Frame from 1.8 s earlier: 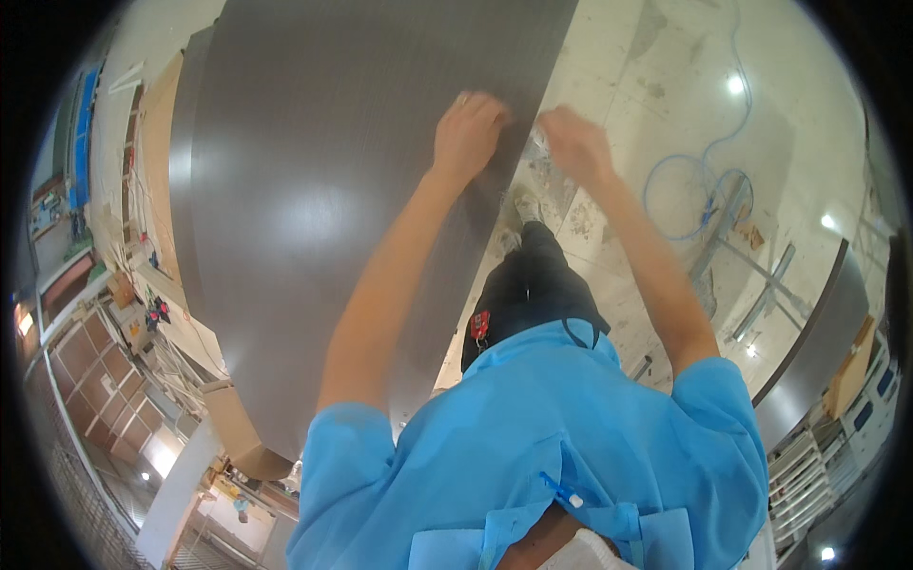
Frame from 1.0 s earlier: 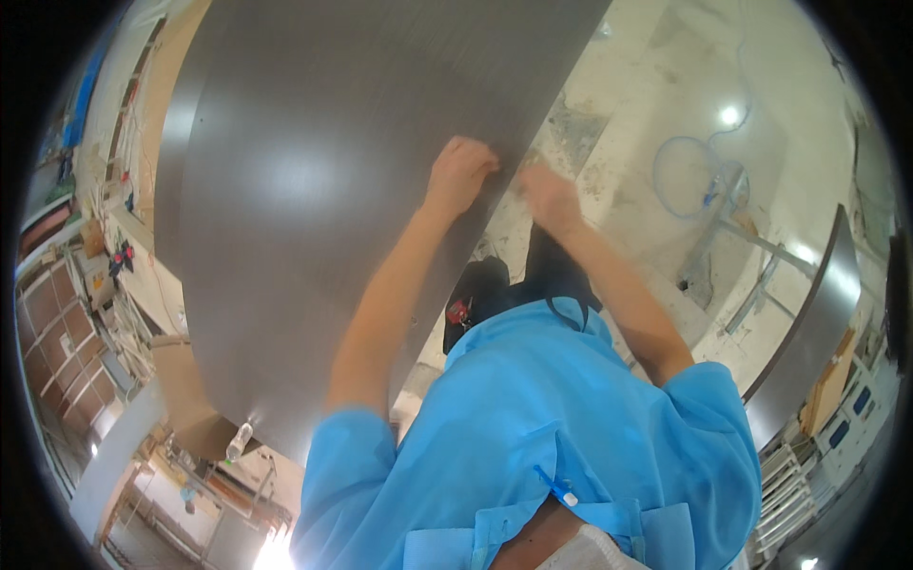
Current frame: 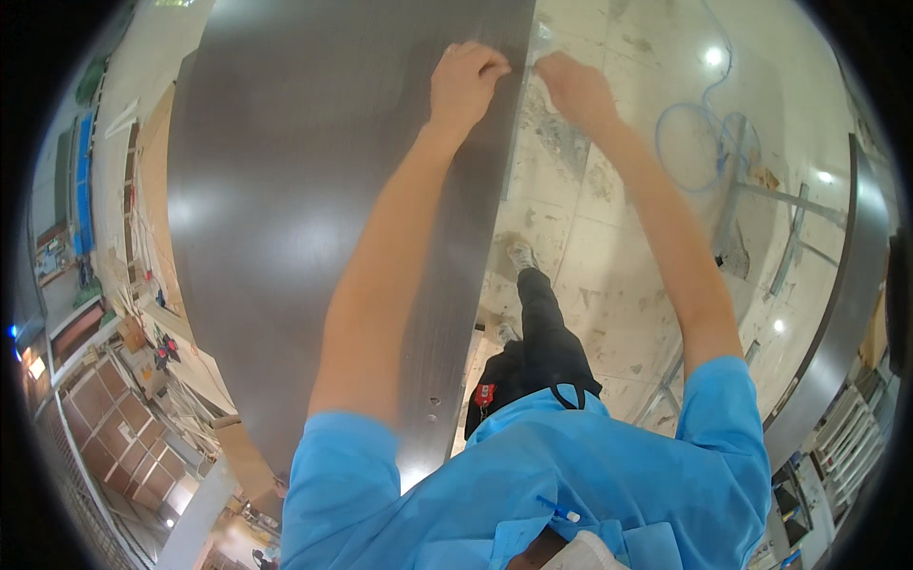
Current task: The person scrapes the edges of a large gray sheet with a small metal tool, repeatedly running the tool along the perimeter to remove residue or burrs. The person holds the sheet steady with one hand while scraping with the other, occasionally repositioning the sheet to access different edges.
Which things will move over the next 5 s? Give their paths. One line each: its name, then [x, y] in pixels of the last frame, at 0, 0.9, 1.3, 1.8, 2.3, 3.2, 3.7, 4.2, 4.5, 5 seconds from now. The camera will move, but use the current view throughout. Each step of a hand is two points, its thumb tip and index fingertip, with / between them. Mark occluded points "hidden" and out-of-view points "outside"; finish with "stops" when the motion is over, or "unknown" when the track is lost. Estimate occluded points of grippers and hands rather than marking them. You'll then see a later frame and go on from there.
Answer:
small metal scraper blade: [524, 70] [487, 245] [467, 338] [523, 56] [496, 174] [459, 396] [469, 354] [448, 428] [443, 455] [449, 429]
left hand: [507, 67]/[503, 63] [465, 254]/[467, 252] [446, 344]/[451, 343] [505, 57]/[504, 54] [477, 181]/[475, 178] [442, 401]/[444, 401] [452, 359]/[450, 358] [435, 434]/[434, 435] [432, 459]/[430, 460] [434, 439]/[433, 438]
right hand: [542, 71]/[539, 68] [515, 249]/[507, 242] [494, 340]/[485, 333] [545, 58]/[540, 53] [523, 174]/[517, 167] [483, 397]/[473, 390] [492, 350]/[485, 348] [465, 423]/[459, 420] [459, 454]/[453, 450] [470, 425]/[463, 420]

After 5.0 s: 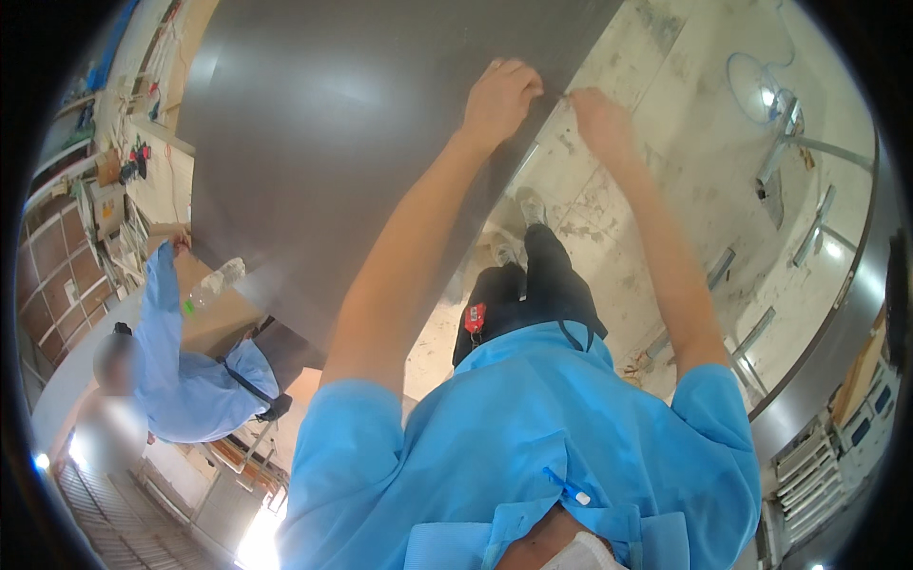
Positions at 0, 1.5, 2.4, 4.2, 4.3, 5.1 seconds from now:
small metal scraper blade: [555, 94] [454, 257] [398, 371] [761, 113] [750, 82] hidden
left hand: [535, 90]/[533, 89] [433, 261]/[432, 259] [385, 372]/[386, 367] outside outside unknown
right hand: [580, 111]/[571, 101] [477, 264]/[473, 255] [417, 381]/[414, 375] [765, 114]/[759, 110] [757, 86]/[751, 81] unknown

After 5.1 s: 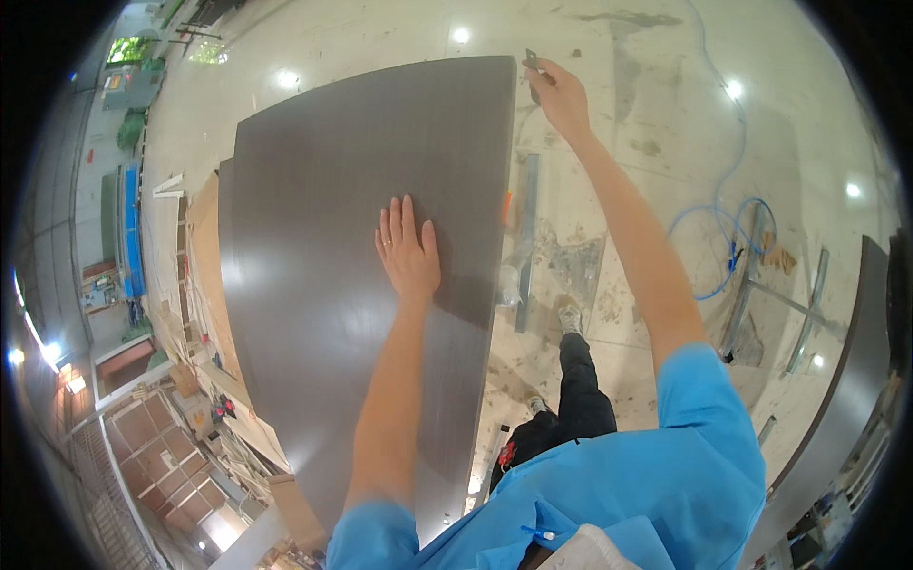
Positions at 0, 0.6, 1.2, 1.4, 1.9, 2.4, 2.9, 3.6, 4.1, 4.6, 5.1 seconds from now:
small metal scraper blade: [532, 70] [502, 156] [518, 51] [516, 90] [516, 70] [509, 82] [513, 124] [489, 267] [597, 161] [524, 98] [505, 95]
right hand: [528, 71]/[526, 65] [512, 155]/[493, 140] [516, 59]/[513, 48] [516, 101]/[508, 90] [520, 81]/[512, 71] [515, 102]/[502, 86] [522, 142]/[512, 126] [509, 260]/[489, 241] [600, 168]/[599, 165] [528, 103]/[520, 105] [509, 94]/[499, 101]

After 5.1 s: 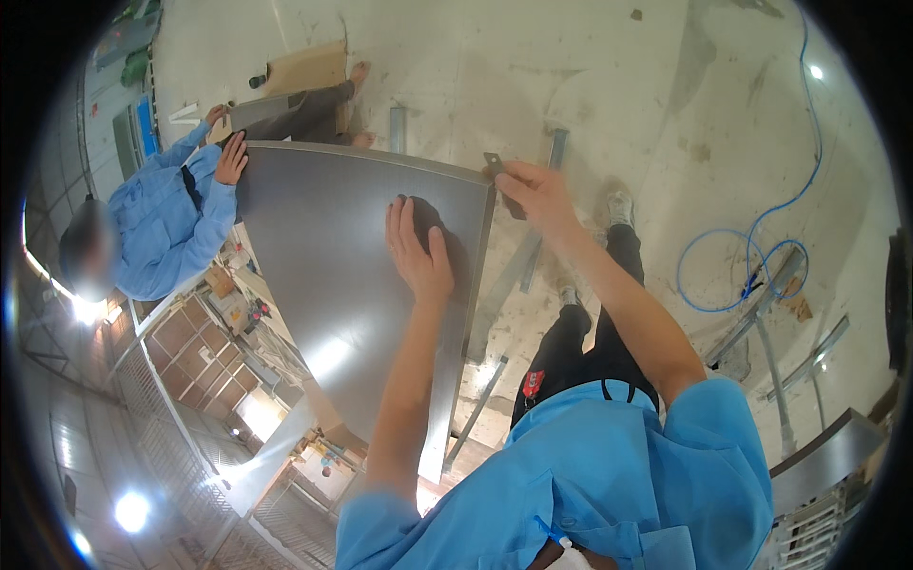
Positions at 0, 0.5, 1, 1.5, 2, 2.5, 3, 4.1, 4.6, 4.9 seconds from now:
small metal scraper blade: [496, 171] [507, 164] [500, 164] [530, 159] [519, 134] [491, 297] [493, 264] [474, 358] stops
left hand: [435, 228]/[408, 201] [435, 228]/[410, 202] [436, 228]/[410, 201] [444, 224]/[417, 197] [448, 253]/[428, 231] [391, 348]/[376, 337] [389, 348]/[374, 336] [388, 344]/[375, 332] [408, 393]/[395, 383] [401, 400]/[388, 392]
right hand: [500, 176]/[489, 177] [505, 172]/[496, 170] [501, 168]/[493, 167] [524, 163]/[523, 154] [520, 143]/[519, 126] [510, 298]/[494, 290] [497, 275]/[489, 257] [481, 364]/[480, 350] [481, 361]/[471, 352] [470, 363]/[464, 352]

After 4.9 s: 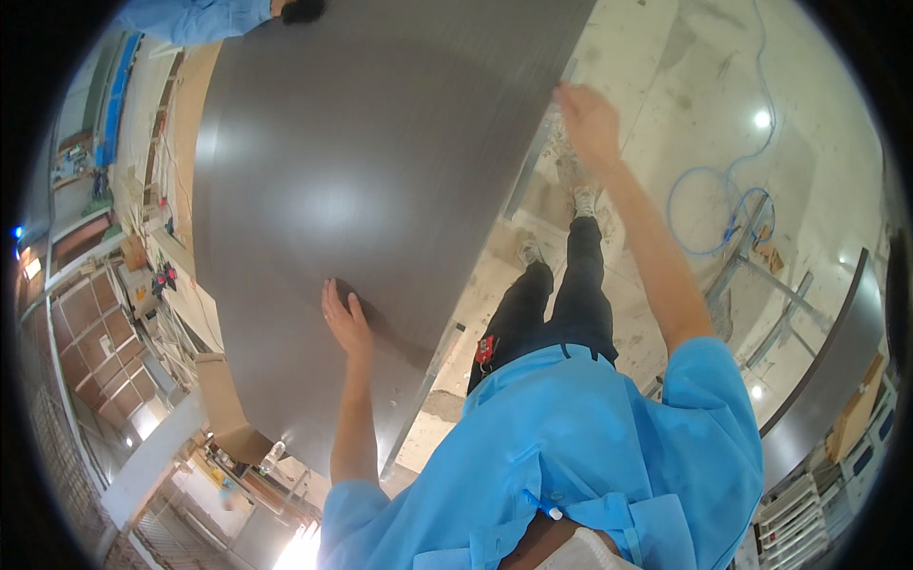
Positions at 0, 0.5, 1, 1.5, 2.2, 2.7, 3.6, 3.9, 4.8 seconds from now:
small metal scraper blade: [559, 94] [544, 136] [519, 186] [484, 234] [500, 203] [494, 228] [443, 340] [426, 370] [461, 290]
left hand: [352, 294]/[332, 278] [352, 293]/[332, 277] [350, 303]/[332, 285] [347, 309]/[328, 293] [348, 306]/[329, 290] [348, 304]/[329, 288] [352, 299]/[333, 281] [338, 378]/[324, 362] [338, 385]/[323, 372]
right hand: [550, 112]/[545, 93] [531, 157]/[525, 140] [509, 209]/[503, 191] [488, 247]/[476, 230] [495, 229]/[491, 219] [494, 243]/[486, 233] [442, 342]/[435, 333] [428, 371]/[422, 365] [458, 310]/[450, 296]

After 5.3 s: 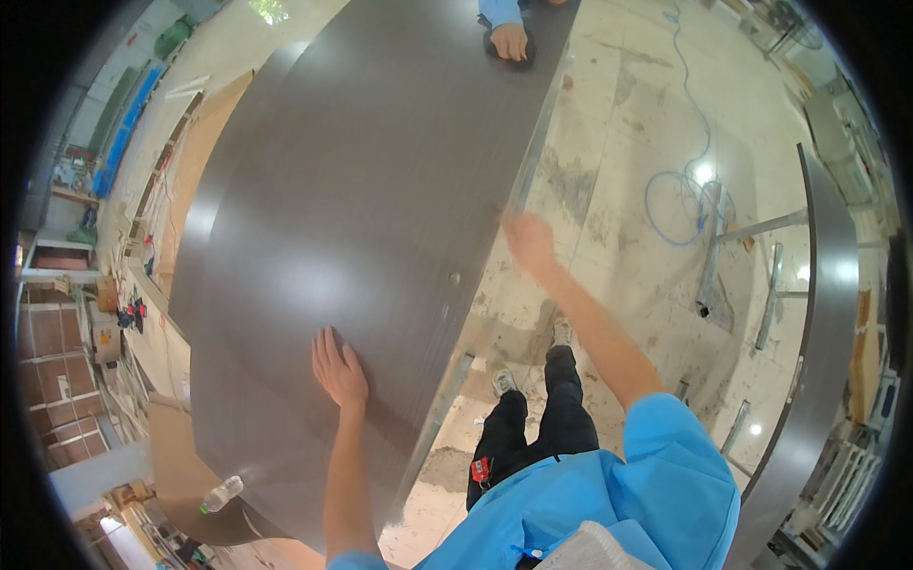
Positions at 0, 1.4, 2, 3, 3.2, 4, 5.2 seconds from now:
small metal scraper blade: [504, 218] [426, 353] [458, 272] [507, 209] [489, 244] [436, 377] [463, 315]
left hand: [346, 347]/[327, 328] [321, 369]/[303, 347] [318, 369]/[301, 347] [330, 366]/[313, 344] [331, 365]/[315, 343] [335, 363]/[317, 342] [340, 361]/[322, 340]
right hand: [501, 238]/[496, 227] [440, 358]/[426, 338] [456, 284]/[449, 268] [501, 225]/[499, 216] [488, 253]/[483, 235] [450, 371]/[438, 359] [458, 356]/[449, 341]

